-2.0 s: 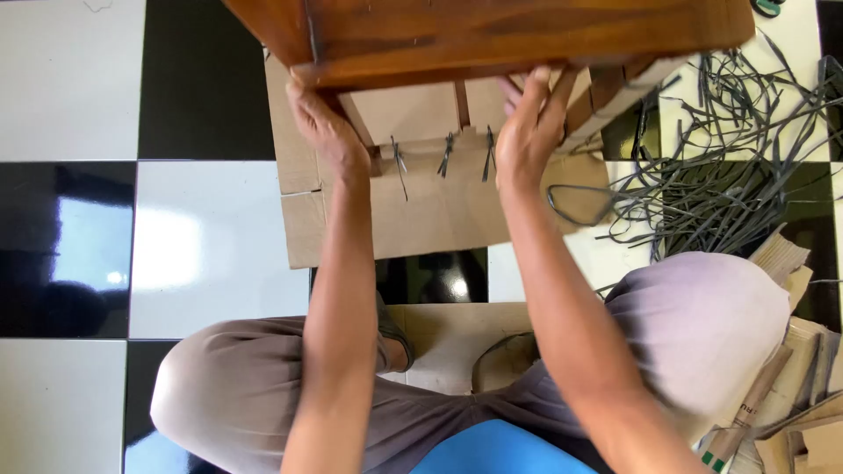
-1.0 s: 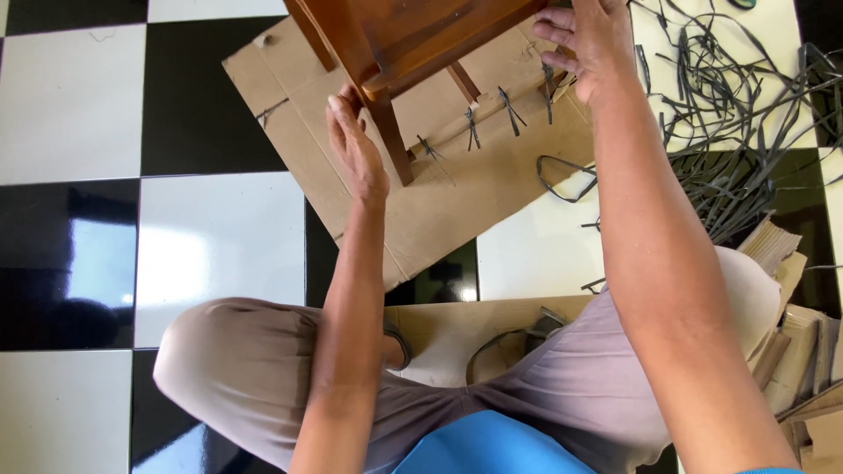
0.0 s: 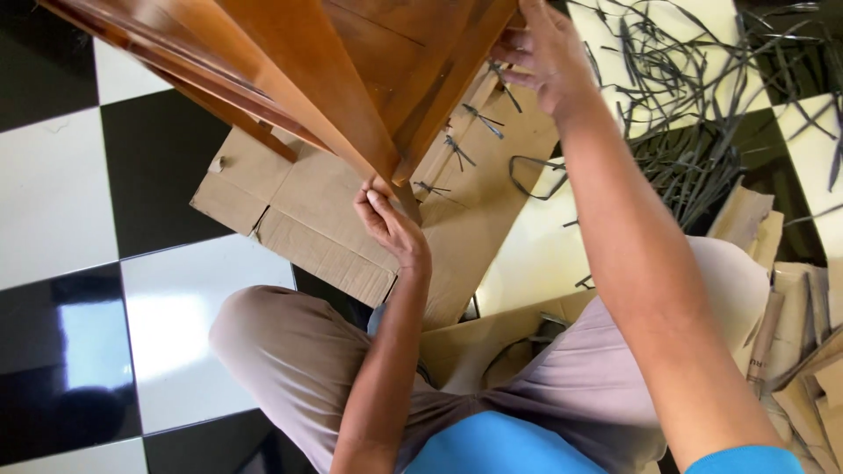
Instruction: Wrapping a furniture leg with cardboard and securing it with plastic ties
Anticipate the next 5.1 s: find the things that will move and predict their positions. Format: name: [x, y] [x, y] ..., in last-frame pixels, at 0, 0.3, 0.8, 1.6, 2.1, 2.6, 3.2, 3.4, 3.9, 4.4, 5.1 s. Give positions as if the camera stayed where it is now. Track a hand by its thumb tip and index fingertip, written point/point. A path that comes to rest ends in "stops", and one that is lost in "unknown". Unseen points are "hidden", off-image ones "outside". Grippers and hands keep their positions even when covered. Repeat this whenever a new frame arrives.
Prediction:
curled corrugated cardboard strip: [740, 221] [740, 221] [740, 221] [716, 265] [775, 202] [521, 225] [391, 223] [388, 227] [379, 215] [381, 205] [395, 201]
left hand: [372, 195]/[378, 182] [437, 229]/[436, 233] [513, 260]/[512, 259] [526, 274]/[523, 272] [520, 257]/[522, 256] [478, 219]/[487, 205] [366, 219]/[392, 228] [367, 213]/[394, 222] [359, 206]/[379, 214] [383, 218]/[365, 203] [425, 236]/[410, 233]
right hand: outside/[506, 6] [509, 100]/[513, 113] [556, 236]/[550, 239] [624, 289]/[628, 297] [635, 241]/[653, 239] [502, 252]/[496, 247] [432, 247]/[426, 232] [410, 239]/[419, 213] [403, 223]/[408, 194] [404, 219]/[415, 190] [429, 235]/[435, 208]

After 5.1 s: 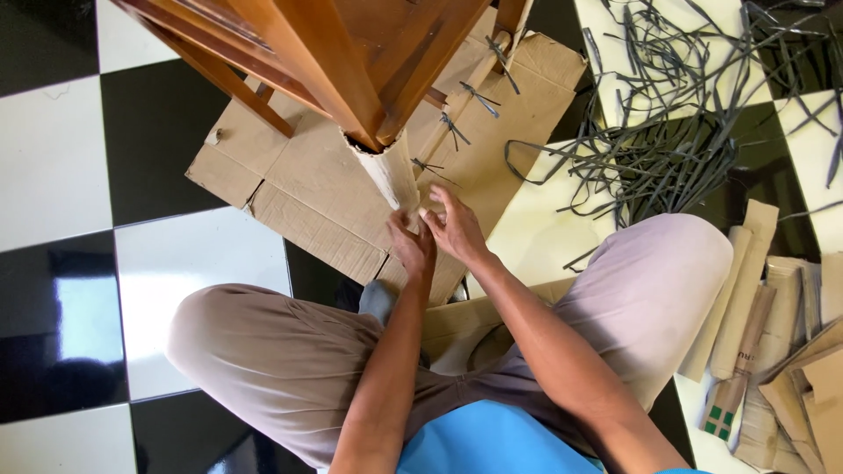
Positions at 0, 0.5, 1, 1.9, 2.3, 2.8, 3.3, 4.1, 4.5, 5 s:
black plastic tie: hidden hidden hidden hidden hidden hidden hidden [602, 219] [538, 209] [533, 217]
left hand: [422, 214]/[407, 210] [467, 248]/[463, 242] [495, 254]/[491, 249] [504, 265]/[499, 259] [503, 264]/[499, 259] [503, 263]/[498, 257] [504, 264]/[500, 259] [505, 267]/[501, 261] [495, 245]/[499, 250] [488, 246]/[489, 245]
right hand: [425, 212]/[432, 184] [472, 234]/[478, 216] [509, 253]/[516, 244] [518, 259]/[525, 251] [517, 260]/[525, 253] [525, 251]/[532, 245] [581, 228]/[597, 216] [559, 239]/[573, 233] [502, 254]/[495, 261] [493, 268]/[493, 272]

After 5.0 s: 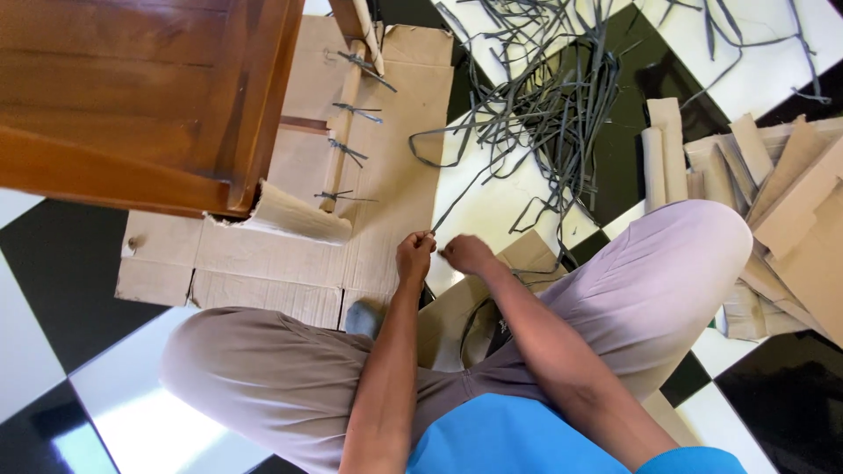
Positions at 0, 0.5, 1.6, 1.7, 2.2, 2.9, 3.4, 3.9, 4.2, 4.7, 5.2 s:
curled corrugated cardboard strip: [295, 217] [295, 217] [292, 215] [295, 215] [296, 216] [296, 226] [291, 226] [288, 228] stops
black plastic tie: [461, 195] [437, 201] [312, 202] [313, 201] [316, 215] [274, 232] [265, 232] [215, 253] [225, 263] [260, 257] [275, 262]
left hand: [432, 238]/[433, 236] [431, 258]/[431, 254] [322, 202]/[277, 199] [329, 203]/[283, 196] [332, 205]/[257, 200] [243, 222]/[256, 193] [244, 205]/[253, 191] [237, 225]/[244, 225] [248, 225]/[242, 226] [262, 227]/[259, 226] [276, 239]/[273, 239]
right hand: [444, 256]/[447, 260] [436, 212]/[429, 213] [312, 196]/[297, 192] [312, 200]/[295, 196] [301, 231]/[287, 197] [279, 234]/[300, 216] [281, 234]/[297, 218] [282, 235]/[292, 216] [276, 238]/[290, 214] [288, 230]/[284, 196] [302, 238]/[295, 208]

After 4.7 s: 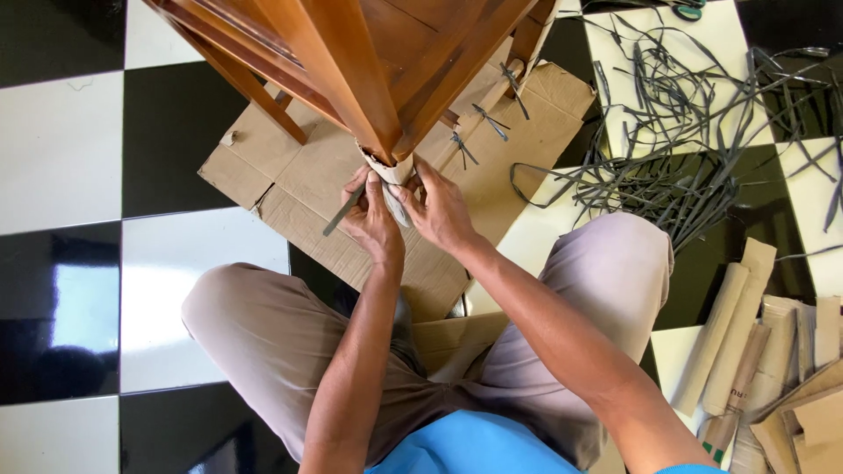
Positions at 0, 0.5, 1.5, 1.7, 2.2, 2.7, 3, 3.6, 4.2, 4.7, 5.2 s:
black plastic tie: [358, 195] [368, 205] [390, 198] [392, 202] [394, 201] [395, 199] [395, 195] [395, 194] [397, 199] stops
left hand: [374, 170]/[371, 169] [380, 186]/[376, 185] [389, 201]/[389, 201] [392, 201]/[391, 205] [396, 203]/[396, 204] [411, 207]/[407, 204] [394, 207]/[393, 199] [396, 198]/[395, 198] [395, 205]/[397, 199] [399, 206]/[401, 208] [401, 214]/[401, 212]
right hand: [394, 184]/[405, 154] [402, 197]/[409, 169] [408, 212]/[404, 206] [408, 221]/[403, 222] [416, 235]/[408, 227] [396, 197]/[394, 191] [394, 194]/[391, 194] [406, 209]/[407, 209] [429, 224]/[431, 225] [417, 224]/[414, 203] [410, 209]/[399, 208]

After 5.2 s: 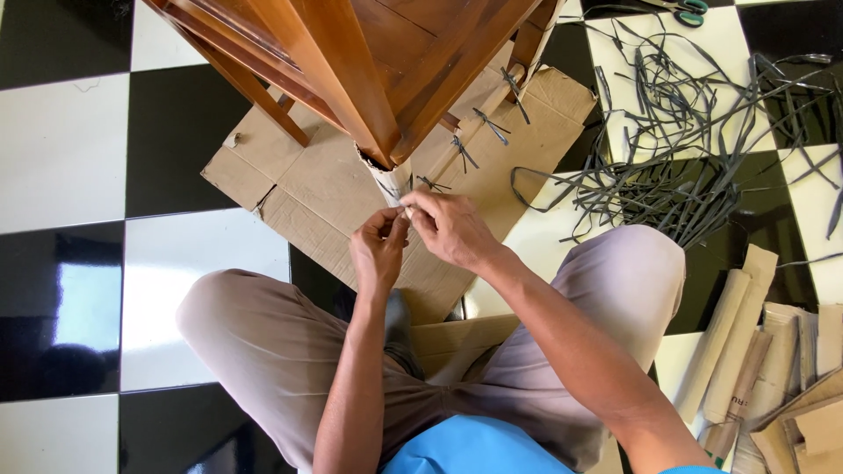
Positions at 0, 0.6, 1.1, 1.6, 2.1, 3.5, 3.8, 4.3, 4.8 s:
left hand: [406, 215]/[405, 212] [370, 198]/[390, 200] [379, 200]/[398, 197] [402, 209]/[400, 213] [370, 192]/[374, 202] [343, 190]/[353, 196] [343, 186]/[353, 191] [376, 209]/[383, 211] [418, 206]/[420, 213]
right hand: [415, 210]/[404, 208] [405, 207]/[410, 215] [409, 198]/[413, 209] [409, 198]/[409, 206] [415, 187]/[410, 189] [422, 199]/[407, 194] [425, 189]/[410, 189] [423, 210]/[416, 209] [432, 212]/[426, 211]

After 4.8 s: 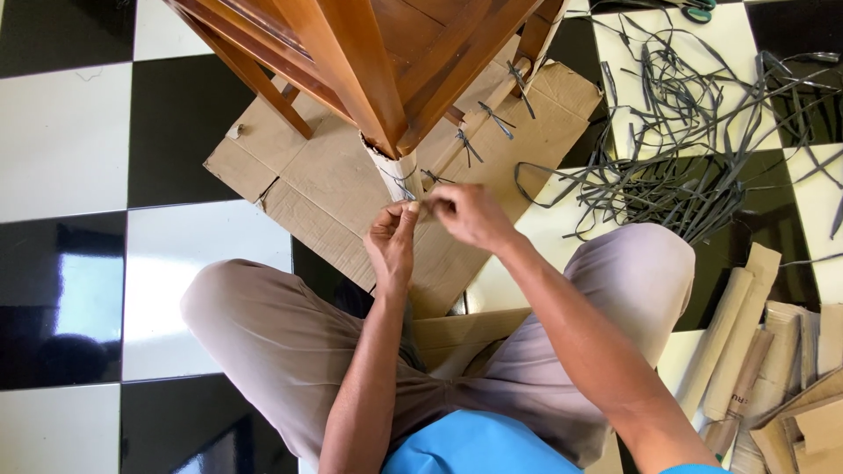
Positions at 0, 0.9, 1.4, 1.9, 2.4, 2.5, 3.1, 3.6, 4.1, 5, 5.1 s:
left hand: [420, 202]/[422, 209] [410, 215]/[407, 208] [392, 208]/[394, 205] [387, 191]/[395, 193] [390, 194]/[392, 194] [391, 194]/[393, 195] [399, 203]/[391, 190] [399, 202]/[393, 196] [390, 204]/[392, 201] [400, 202]/[397, 200] [405, 196]/[396, 198]
right hand: [433, 209]/[428, 208] [409, 206]/[407, 203] [408, 199]/[404, 200] [403, 198]/[406, 201] [406, 196]/[403, 194] [406, 196]/[402, 195] [411, 204]/[402, 200] [410, 200]/[400, 199] [408, 200]/[399, 198] [412, 179]/[410, 168] [414, 180]/[411, 168]

